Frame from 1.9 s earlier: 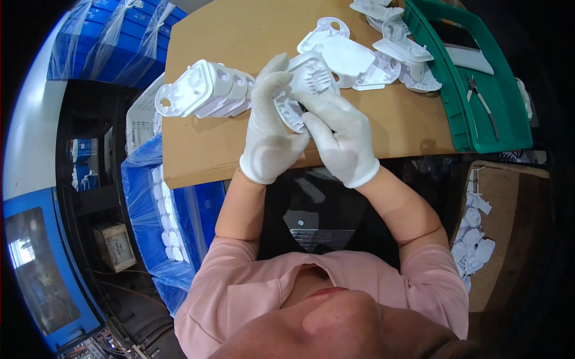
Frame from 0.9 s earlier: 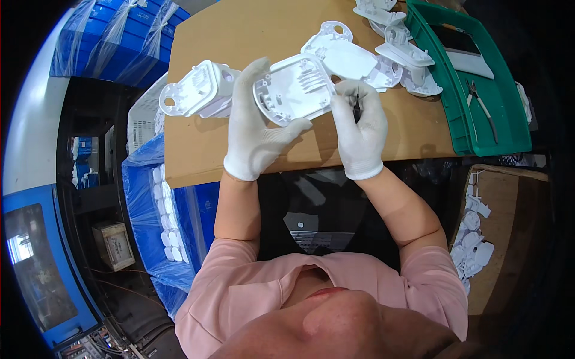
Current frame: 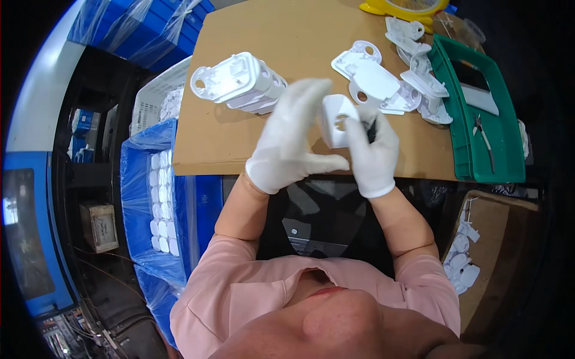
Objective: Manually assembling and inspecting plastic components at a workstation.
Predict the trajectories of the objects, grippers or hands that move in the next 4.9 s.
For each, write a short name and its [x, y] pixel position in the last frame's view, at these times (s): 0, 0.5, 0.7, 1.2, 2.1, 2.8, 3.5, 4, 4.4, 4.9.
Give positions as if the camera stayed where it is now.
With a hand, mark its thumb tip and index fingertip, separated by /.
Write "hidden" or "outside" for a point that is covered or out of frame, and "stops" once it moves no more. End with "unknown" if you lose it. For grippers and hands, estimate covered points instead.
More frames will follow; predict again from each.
white plastic housing: [340, 120] [276, 47] [249, 55] [251, 58] [252, 61] [216, 74] stops
white plastic housing: [373, 83] [373, 83] [373, 83] [373, 83] [373, 83] [377, 81] [379, 83] [294, 76] [315, 114] [314, 97]
black trimming knife: [371, 131] [312, 105] [288, 93] [289, 90] [325, 85] hidden hidden [365, 116] [377, 135] [338, 120]
left hand: [336, 149]/[318, 83] [171, 96]/[196, 72] [180, 88]/[211, 63] [191, 80]/[219, 58] [195, 79]/[216, 62] [240, 102]/[219, 81] [341, 99]/[324, 67] [314, 91]/[305, 69] [316, 153]/[300, 53] [348, 139]/[300, 58]
right hand: [347, 118]/[346, 117] [312, 46]/[306, 50] [274, 40]/[270, 49] [270, 45]/[269, 52] [302, 43]/[306, 42] [368, 101]/[390, 80] [394, 83]/[390, 77] [343, 95]/[341, 88] [367, 99]/[346, 97] [348, 127]/[330, 99]

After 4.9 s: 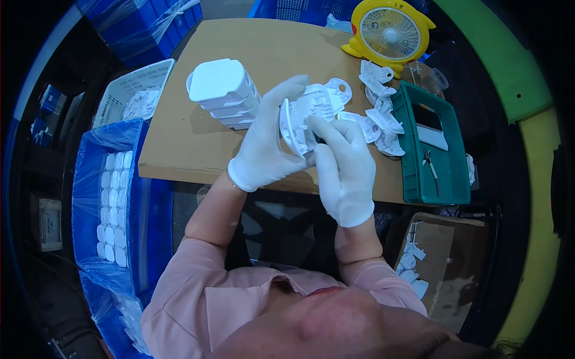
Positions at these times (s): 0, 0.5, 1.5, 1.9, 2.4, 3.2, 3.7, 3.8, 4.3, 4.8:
white plastic housing: [305, 119] [310, 122] [305, 125] [303, 123] [301, 124] [248, 88] [204, 77] [204, 77] [212, 81] [210, 79]
black trimming knife: [321, 142] [315, 143] [314, 141] hidden hidden [364, 150] [342, 138] [340, 136] [337, 132] hidden
left hand: [323, 159]/[300, 85] [324, 163]/[307, 93] [323, 172]/[309, 102] [323, 169]/[305, 99] [319, 172]/[296, 82] [264, 121]/[214, 61] [187, 87]/[176, 61] [186, 88]/[179, 61] [192, 86]/[189, 61] [180, 83]/[170, 60]
right hand: [328, 148]/[317, 124] [321, 150]/[306, 127] [316, 150]/[300, 124] [316, 144]/[302, 126] [335, 148]/[331, 132] [340, 136]/[332, 118] [321, 126]/[311, 116] [320, 123]/[309, 114] [318, 119]/[307, 112] [343, 107]/[338, 103]

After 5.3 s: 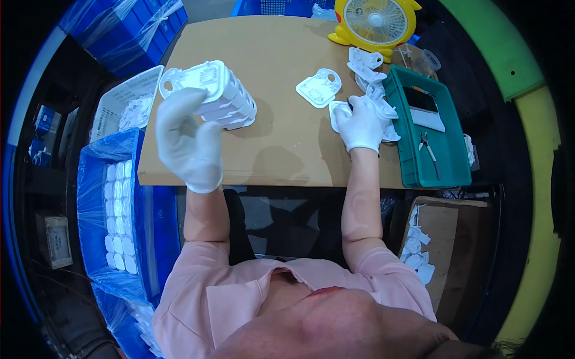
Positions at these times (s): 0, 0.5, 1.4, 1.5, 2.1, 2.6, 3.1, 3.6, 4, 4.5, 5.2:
white plastic housing: [319, 88] [320, 85] [305, 127] [292, 145] [300, 104] [302, 102] [306, 105] [304, 107] [301, 108] [299, 106] [287, 112]
black trimming knife: hidden hidden hidden hidden [294, 137] [282, 133] [282, 133] [283, 132] [284, 132] [285, 129] [326, 139]
left hand: [209, 118]/[190, 95] [263, 119]/[260, 98] [290, 129]/[281, 92] [292, 147]/[285, 92] [308, 157]/[272, 83] [304, 150]/[268, 88] [307, 159]/[274, 97] [307, 159]/[272, 94] [308, 157]/[274, 99] [307, 154]/[270, 98] [300, 176]/[261, 84]
right hand: [339, 111]/[349, 103] [313, 110]/[320, 100] [321, 110]/[315, 97] [317, 121]/[305, 103] [305, 144]/[290, 116] [291, 140]/[278, 118] [291, 144]/[276, 121] [292, 143]/[278, 121] [291, 142]/[277, 121] [290, 137]/[275, 120] [287, 151]/[305, 129]

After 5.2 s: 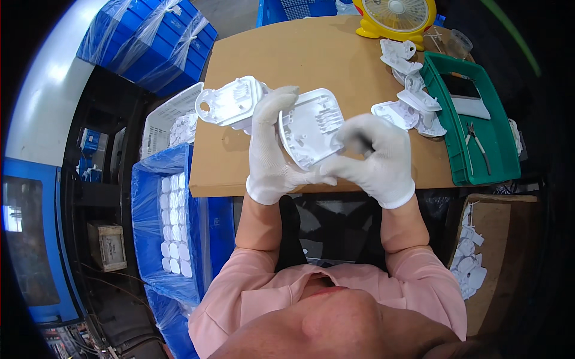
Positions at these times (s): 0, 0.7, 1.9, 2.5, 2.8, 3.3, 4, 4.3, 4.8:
white plastic housing: [311, 127] [315, 108] [227, 94] stops
white plastic housing: [394, 114] [394, 114] [394, 114] [393, 117] [393, 118] [379, 132] [387, 114] [390, 116] [371, 125]
white plastic housing: [420, 101] [420, 101] [420, 101] [420, 101] [420, 101] [404, 112] [419, 98] [419, 96] [372, 104]
black trimming knife: [364, 145] [368, 147] [301, 101] [347, 72] hidden hidden hidden hidden hidden
left hand: [341, 185]/[290, 97] [204, 136]/[180, 116] [192, 111]/[211, 85] [190, 112]/[203, 88] [174, 147]/[170, 125] [234, 151]/[241, 127] [258, 138]/[265, 124] [268, 137]/[279, 123] [333, 127]/[332, 106]
right hand: [325, 161]/[342, 137] [352, 112]/[345, 113] [260, 75]/[268, 85] [329, 73]/[327, 72] [396, 125]/[403, 115] [379, 136]/[392, 131] [406, 117]/[416, 109] [404, 111]/[409, 106] [375, 120]/[372, 117]

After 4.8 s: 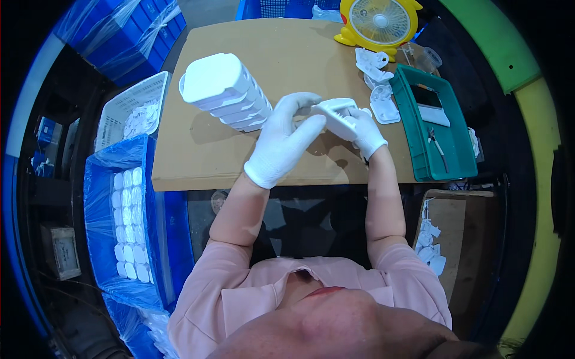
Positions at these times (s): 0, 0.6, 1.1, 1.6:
white plastic housing: [338, 124] [343, 152] [331, 155] [324, 123]
white plastic housing: [341, 105] [358, 103] stops
black trimming knife: hidden [374, 136] [358, 135] hidden
left hand: [318, 120]/[315, 101] [315, 120]/[316, 102] [330, 174]/[334, 109] [340, 171]/[297, 83]
right hand: [342, 120]/[338, 117] [368, 140]/[365, 124] [340, 125]/[342, 105] [362, 122]/[354, 109]

